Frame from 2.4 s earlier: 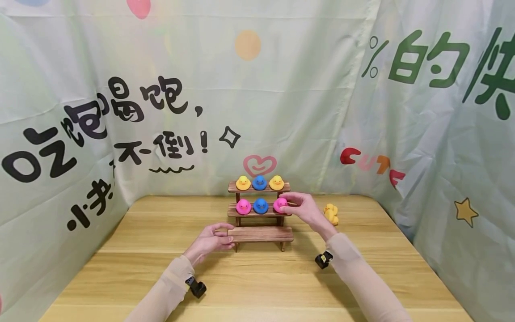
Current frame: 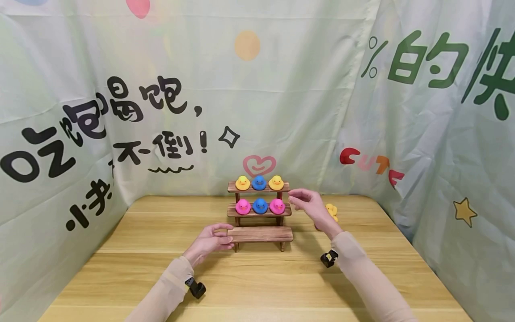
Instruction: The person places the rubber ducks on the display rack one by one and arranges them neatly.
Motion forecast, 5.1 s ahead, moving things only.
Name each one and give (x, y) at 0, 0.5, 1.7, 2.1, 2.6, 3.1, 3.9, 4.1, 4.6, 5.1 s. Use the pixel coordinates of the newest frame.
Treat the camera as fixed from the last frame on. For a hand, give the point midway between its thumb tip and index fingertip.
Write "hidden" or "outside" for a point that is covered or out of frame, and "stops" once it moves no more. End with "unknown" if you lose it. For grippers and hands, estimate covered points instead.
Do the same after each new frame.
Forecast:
yellow rubber duck: (333, 217) (333, 217) (333, 217) (333, 217) (330, 216) (330, 216) (331, 210) (330, 208) (323, 205) (312, 204)
right hand: (293, 196) (311, 198) (333, 207) (338, 213) (335, 215) (334, 217) (336, 210) (335, 209) (327, 203) (316, 200)

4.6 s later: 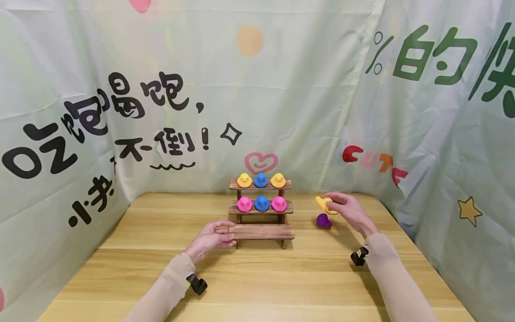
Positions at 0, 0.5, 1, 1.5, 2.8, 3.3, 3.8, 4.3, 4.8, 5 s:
yellow rubber duck: (325, 203) (314, 202) (312, 203) (304, 206) (283, 225) (268, 229) (261, 229) (254, 230) (247, 230) (246, 229)
right hand: (329, 201) (318, 198) (315, 201) (308, 206) (285, 224) (271, 228) (264, 226) (256, 228) (250, 227) (248, 228)

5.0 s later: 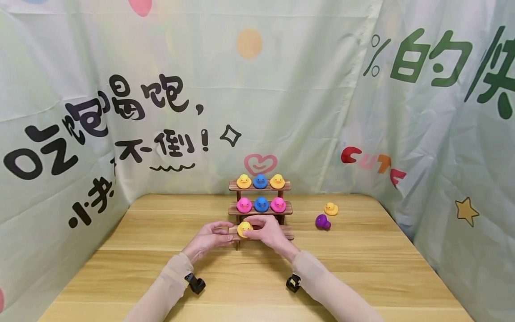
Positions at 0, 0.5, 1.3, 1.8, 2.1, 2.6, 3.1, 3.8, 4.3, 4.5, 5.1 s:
right hand: (247, 228) (245, 229) (246, 229) (252, 225) (259, 224) (273, 225) (292, 220) (315, 217) (327, 216) stops

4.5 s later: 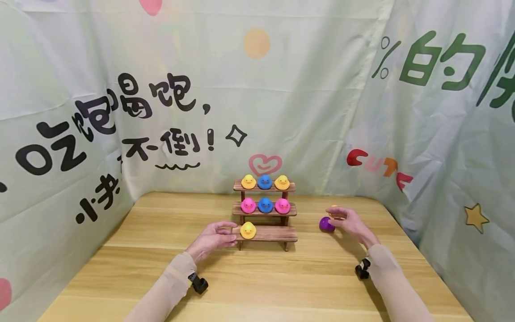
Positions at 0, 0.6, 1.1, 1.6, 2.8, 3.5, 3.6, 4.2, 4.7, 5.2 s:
purple rubber duck: (327, 224) (327, 224) (326, 225) (327, 219) (314, 213) (306, 220) (303, 221) (299, 227) (290, 230) (279, 232)
right hand: (332, 217) (330, 220) (328, 223) (329, 219) (320, 211) (308, 218) (307, 219) (301, 226) (292, 229) (280, 232)

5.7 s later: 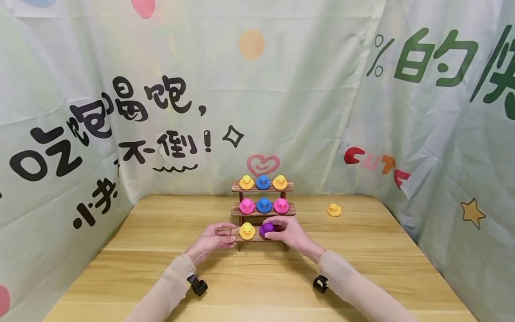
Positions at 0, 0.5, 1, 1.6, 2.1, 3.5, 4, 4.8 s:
right hand: (268, 230) (265, 231) (264, 231) (265, 231) (268, 228) (306, 210) (315, 209) (334, 205)

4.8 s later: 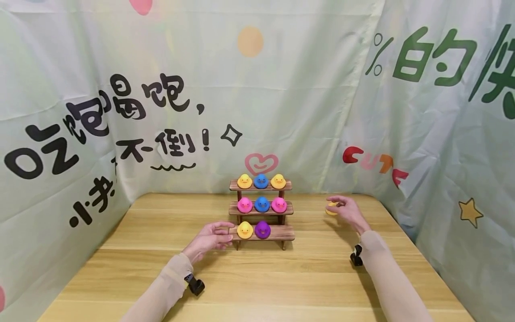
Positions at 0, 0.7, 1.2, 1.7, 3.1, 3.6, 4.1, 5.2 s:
yellow rubber duck: (332, 208) (332, 210) (330, 213) (327, 212) (301, 212) (302, 216) (296, 221) (283, 227)
right hand: (332, 204) (334, 206) (332, 210) (330, 208) (305, 210) (305, 214) (301, 219) (288, 224)

